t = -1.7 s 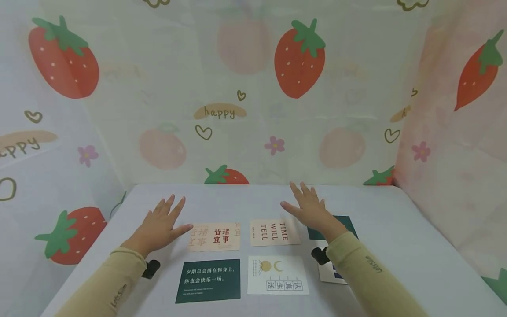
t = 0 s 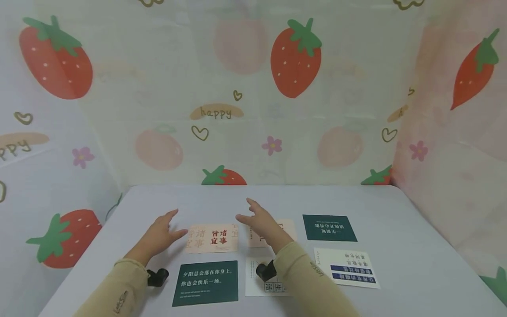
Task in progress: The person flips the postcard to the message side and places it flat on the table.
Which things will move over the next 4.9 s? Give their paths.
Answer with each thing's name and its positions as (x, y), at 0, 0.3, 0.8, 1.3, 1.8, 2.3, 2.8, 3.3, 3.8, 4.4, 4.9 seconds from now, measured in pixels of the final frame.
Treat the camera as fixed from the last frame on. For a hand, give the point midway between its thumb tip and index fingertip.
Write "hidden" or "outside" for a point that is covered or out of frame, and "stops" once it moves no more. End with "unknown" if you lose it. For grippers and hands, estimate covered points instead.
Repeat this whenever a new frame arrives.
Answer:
pink postcard with red Chinese characters: (212, 238) (212, 238) (212, 238) (211, 238) (208, 238) (208, 237) (209, 235) (211, 230) (214, 226) (217, 224) (218, 222)
left hand: (185, 216) (185, 220) (186, 223) (188, 225) (188, 228) (186, 228) (187, 227) (189, 224) (192, 222) stops
right hand: (240, 203) (236, 209) (234, 216) (233, 220) (231, 220) (231, 221) (232, 222) (233, 221) (238, 217) (242, 214) (242, 214)

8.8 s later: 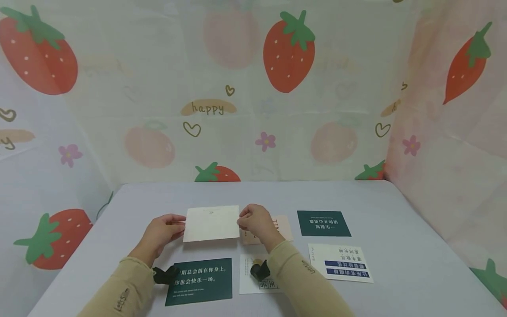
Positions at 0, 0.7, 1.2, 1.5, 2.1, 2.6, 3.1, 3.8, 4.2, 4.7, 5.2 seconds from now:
pink postcard with red Chinese characters: (212, 223) (211, 224) (209, 226) (210, 229) (210, 232) stops
left hand: (188, 217) (188, 220) (186, 223) (186, 227) (187, 229) (185, 229) (185, 228) (187, 227) (187, 227) (190, 223) (205, 219)
right hand: (237, 215) (237, 217) (233, 220) (233, 223) (233, 228) (232, 229) (231, 230) (234, 227) (242, 220) (258, 214) (267, 213)

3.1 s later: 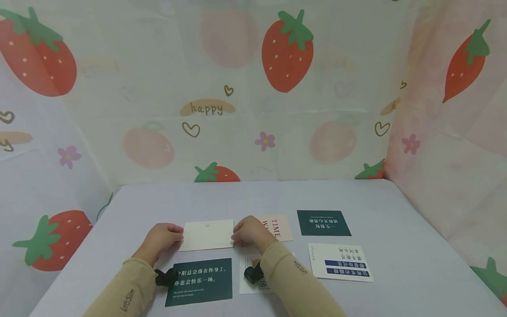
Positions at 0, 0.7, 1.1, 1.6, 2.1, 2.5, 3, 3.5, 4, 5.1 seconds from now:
left hand: (185, 229) (187, 227) (187, 227) (190, 224) (205, 219) (217, 216) (229, 217) (237, 219) stops
right hand: (231, 230) (234, 227) (242, 220) (258, 214) (267, 213) (273, 213) (280, 214) (284, 213) stops

